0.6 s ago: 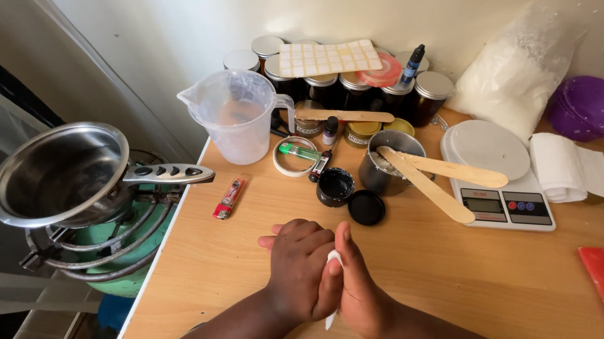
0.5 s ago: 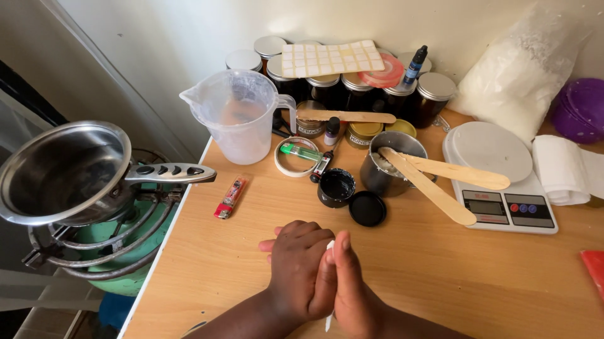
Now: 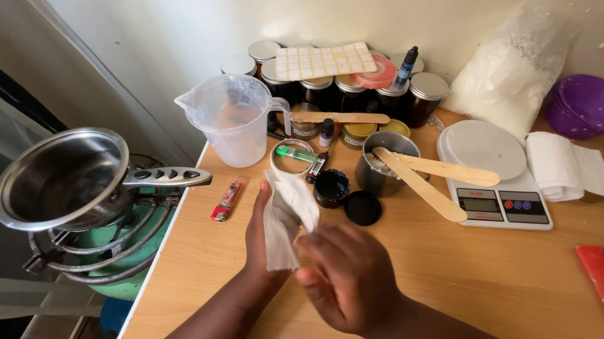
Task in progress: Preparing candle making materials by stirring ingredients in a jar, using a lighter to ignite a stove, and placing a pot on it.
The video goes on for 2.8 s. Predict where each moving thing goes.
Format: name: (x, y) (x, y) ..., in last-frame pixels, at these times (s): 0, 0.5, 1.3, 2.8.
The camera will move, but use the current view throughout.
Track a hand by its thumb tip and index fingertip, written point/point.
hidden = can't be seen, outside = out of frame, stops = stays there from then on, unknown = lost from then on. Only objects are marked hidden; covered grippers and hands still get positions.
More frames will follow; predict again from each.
white paper tissue: (286, 217) (323, 234) (347, 207) (315, 254)
left hand: (268, 185)/(286, 205) (340, 244)/(353, 213) (342, 218)/(355, 221) (276, 184)/(323, 183)
right hand: (296, 276)/(302, 251) (341, 188)/(335, 202) (332, 206)/(329, 176) (326, 245)/(307, 235)

